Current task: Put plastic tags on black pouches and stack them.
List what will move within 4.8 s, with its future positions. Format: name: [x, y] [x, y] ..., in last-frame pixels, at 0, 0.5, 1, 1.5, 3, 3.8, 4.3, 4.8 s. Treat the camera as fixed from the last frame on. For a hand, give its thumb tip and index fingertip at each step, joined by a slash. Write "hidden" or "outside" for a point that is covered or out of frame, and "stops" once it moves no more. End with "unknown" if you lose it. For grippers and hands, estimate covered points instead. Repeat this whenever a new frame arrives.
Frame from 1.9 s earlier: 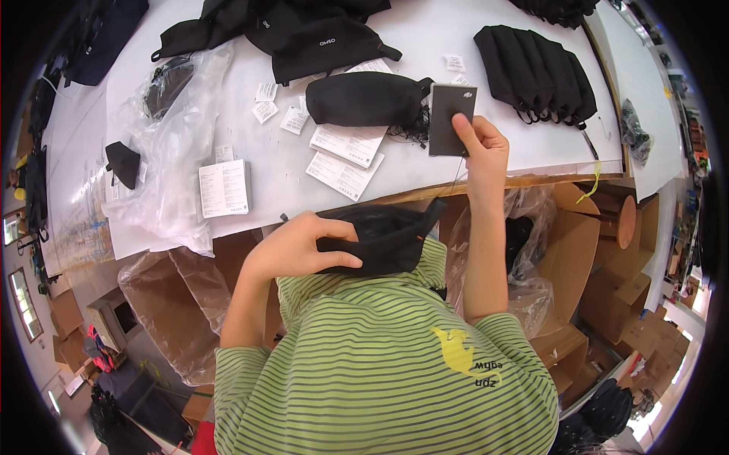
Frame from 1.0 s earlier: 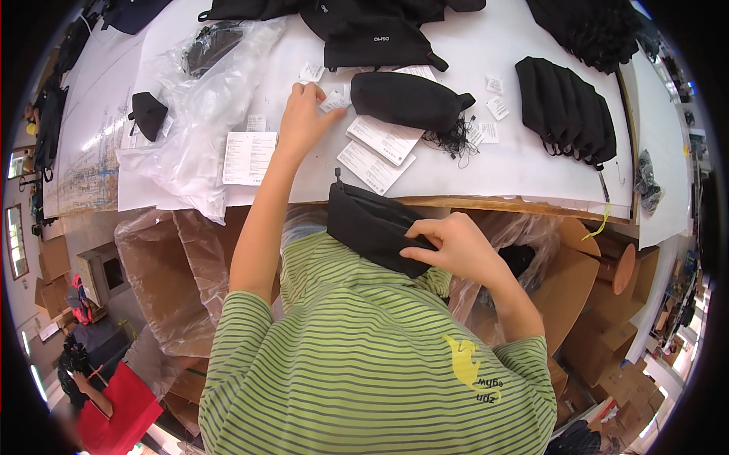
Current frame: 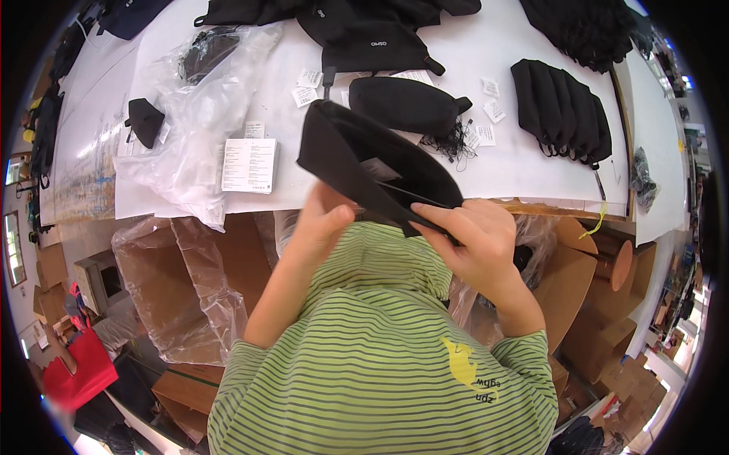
black zip pouch: [374, 168] [355, 161] [357, 153] [357, 163] [402, 168] [612, 123] [608, 131] [608, 131]
left hand: [344, 207]/[342, 151] [347, 167]/[360, 157] [362, 164]/[350, 142] [361, 165]/[351, 144] [368, 165]/[338, 125] [379, 131]/[380, 117] [328, 178]/[317, 152] [369, 156]/[346, 127]
right hand: [424, 227]/[424, 208] [410, 212]/[411, 197] [446, 184]/[428, 183] [441, 199]/[430, 178] [435, 212]/[439, 194] [602, 128]/[600, 119] [618, 152]/[619, 159] [470, 161]/[478, 157]

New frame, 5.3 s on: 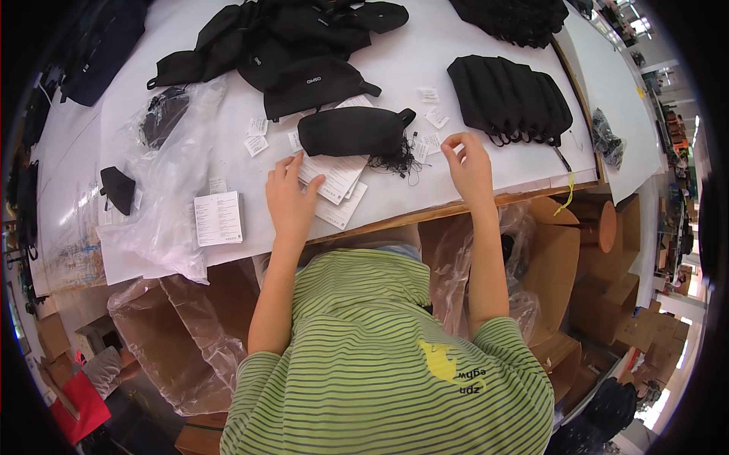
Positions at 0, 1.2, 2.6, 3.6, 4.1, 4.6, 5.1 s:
black zip pouch: [352, 131] [352, 131] [352, 131] [352, 131] [343, 143] [309, 177] [311, 184]
gray and white hang tag: [333, 176] [348, 219] [381, 251] [423, 204] [424, 181] [349, 246] [364, 214]
black plastic tag string: [444, 149] [495, 140] [391, 225] [429, 177] [429, 177] [340, 224] [373, 223]
left hand: [321, 179]/[302, 156] [351, 228]/[339, 193] [386, 227]/[383, 228] [432, 159]/[425, 157] [399, 145]/[400, 135] [330, 233]/[327, 224] [351, 241]/[347, 236]
right hand: [445, 148]/[450, 145] [502, 111]/[520, 76] [393, 228]/[398, 222] [435, 183]/[427, 181] [430, 182]/[427, 181] [347, 236]/[345, 225] [395, 230]/[398, 216]

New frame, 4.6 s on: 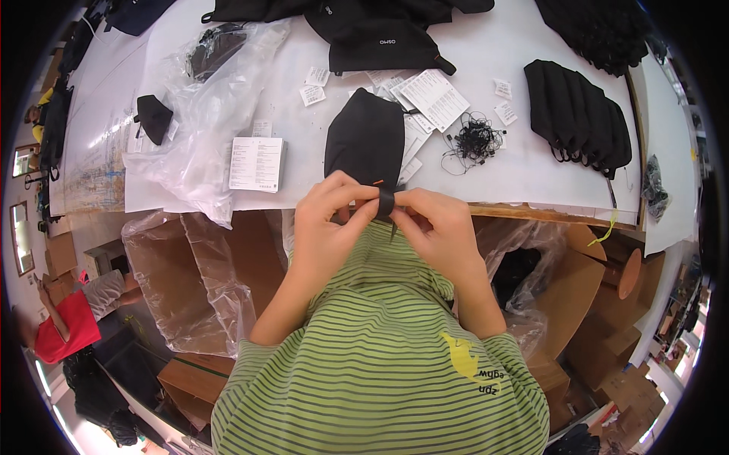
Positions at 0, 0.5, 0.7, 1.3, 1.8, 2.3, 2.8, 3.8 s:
black zip pouch: [366, 141] [370, 150] [370, 150] [370, 150] [370, 150] [377, 151] [369, 157] [362, 164]
gray and white hang tag: [394, 225] [421, 196] [422, 208] [422, 205] [420, 210] [463, 181] [431, 182] hidden
black plastic tag string: [388, 199] [427, 207] [430, 220] [423, 221] [424, 209] [450, 172] [452, 163] hidden
left hand: [375, 206]/[374, 195] [398, 221]/[395, 214] [413, 230]/[409, 225] [410, 227]/[407, 224] [400, 162]/[414, 158] [340, 160]/[351, 143] [347, 172]/[350, 160] [352, 179]/[352, 167]
right hand: [392, 213]/[393, 201] [448, 222]/[454, 206] [445, 211]/[443, 198] [429, 212]/[436, 201] [438, 195]/[444, 186] [485, 191]/[483, 185] [443, 185]/[456, 162] [445, 188]/[441, 170]

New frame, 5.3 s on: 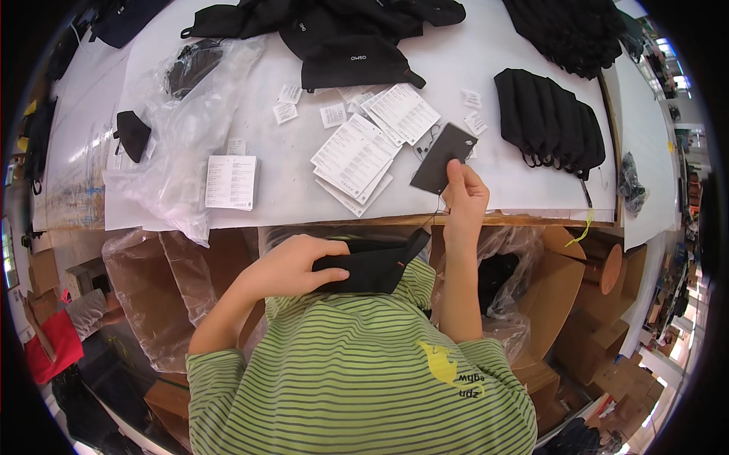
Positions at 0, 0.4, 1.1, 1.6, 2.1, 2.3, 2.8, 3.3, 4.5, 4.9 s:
black zip pouch: [362, 265] [371, 258] [348, 237] [365, 218] [364, 223] [353, 161] [321, 175] [344, 193] [309, 143] [356, 160]
left hand: [345, 278]/[342, 264] [362, 271]/[366, 259] [283, 109]/[277, 104] [366, 231]/[363, 206] [359, 243]/[360, 220] [327, 208]/[312, 162] [328, 171]/[340, 161] [350, 193]/[355, 179] [304, 142]/[329, 133] [326, 176]/[331, 149]
right hand: [455, 160]/[443, 176] [379, 264]/[383, 253] [390, 271]/[397, 259] [406, 241]/[407, 228] [401, 237]/[406, 225] [407, 213]/[415, 201] [393, 205]/[405, 223] [402, 183]/[387, 178] [380, 216]/[393, 193] [392, 203]/[412, 175]

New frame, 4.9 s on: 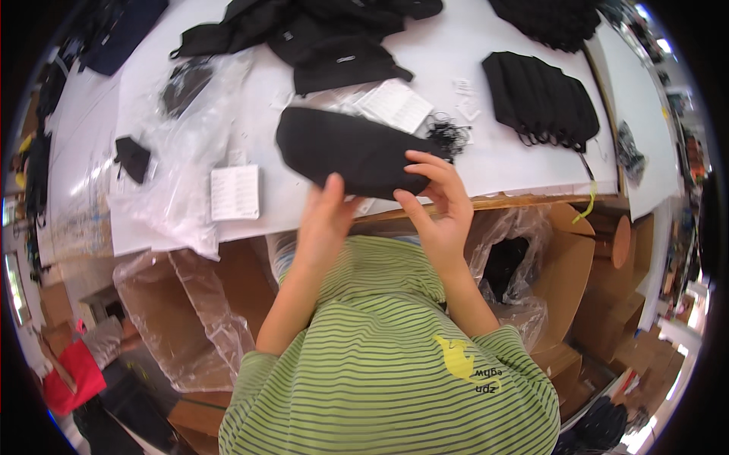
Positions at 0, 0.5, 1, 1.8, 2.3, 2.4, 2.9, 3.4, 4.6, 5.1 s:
black zip pouch: [355, 152] [393, 173] [613, 107] [589, 109] [592, 115] stops
gray and white hang tag: hidden [382, 139] [382, 139] [382, 139] [352, 156] [339, 155] [305, 165] [308, 172] [347, 176] [363, 188]
black plastic tag string: hidden hidden hidden hidden hidden hidden [422, 168] [477, 159] [484, 123] [397, 182]
left hand: [327, 175]/[329, 150] [354, 177]/[339, 160] [274, 173]/[265, 154] [322, 164]/[296, 134] [329, 169]/[316, 161] [325, 171]/[312, 169] [307, 172]/[306, 172] [312, 170]/[312, 164] [363, 185]/[357, 174] [380, 197]/[376, 185]
right hand: [395, 193]/[411, 164] [427, 193]/[436, 175] [621, 137]/[615, 137] [592, 127]/[597, 130] [423, 169]/[427, 163] [423, 173]/[427, 167] [425, 172]/[429, 168] [490, 160]/[494, 159] [502, 123]/[505, 123] [401, 188]/[406, 178]

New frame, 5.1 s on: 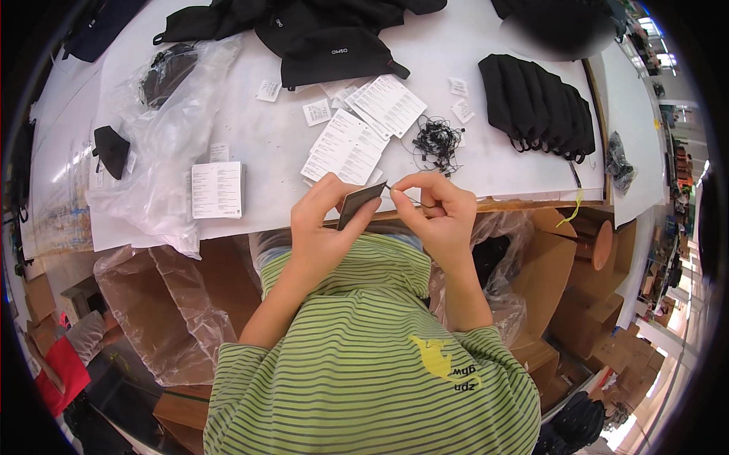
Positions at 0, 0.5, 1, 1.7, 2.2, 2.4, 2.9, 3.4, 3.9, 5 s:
black zip pouch: [335, 57] [335, 57] [335, 57] [332, 50] [319, 39] [328, 53] [347, 144] [345, 157] [345, 157] [352, 139]
gray and white hang tag: [360, 204] [375, 203] [369, 231] [404, 210] [380, 220] [389, 208] [381, 213] [371, 218] hidden hidden
black plastic tag string: [391, 189] [400, 193] [389, 208] [425, 192] [390, 202] [398, 187] [362, 200] [389, 206] [376, 218] hidden
left hand: [371, 203]/[368, 190] [365, 211]/[376, 186] [372, 216]/[375, 207] [393, 76]/[396, 62] [394, 65]/[391, 59] [372, 97]/[361, 88] [350, 202]/[352, 191] [355, 220]/[355, 210] [367, 231]/[365, 222] [369, 253]/[369, 246]
right hand: [394, 195]/[400, 186] [397, 199]/[405, 189] [394, 212]/[398, 201] [425, 204]/[425, 203] [396, 221]/[398, 221] [398, 200]/[398, 203] [370, 205]/[370, 197] [414, 208]/[419, 195] [388, 215]/[388, 214] [341, 179]/[347, 147]

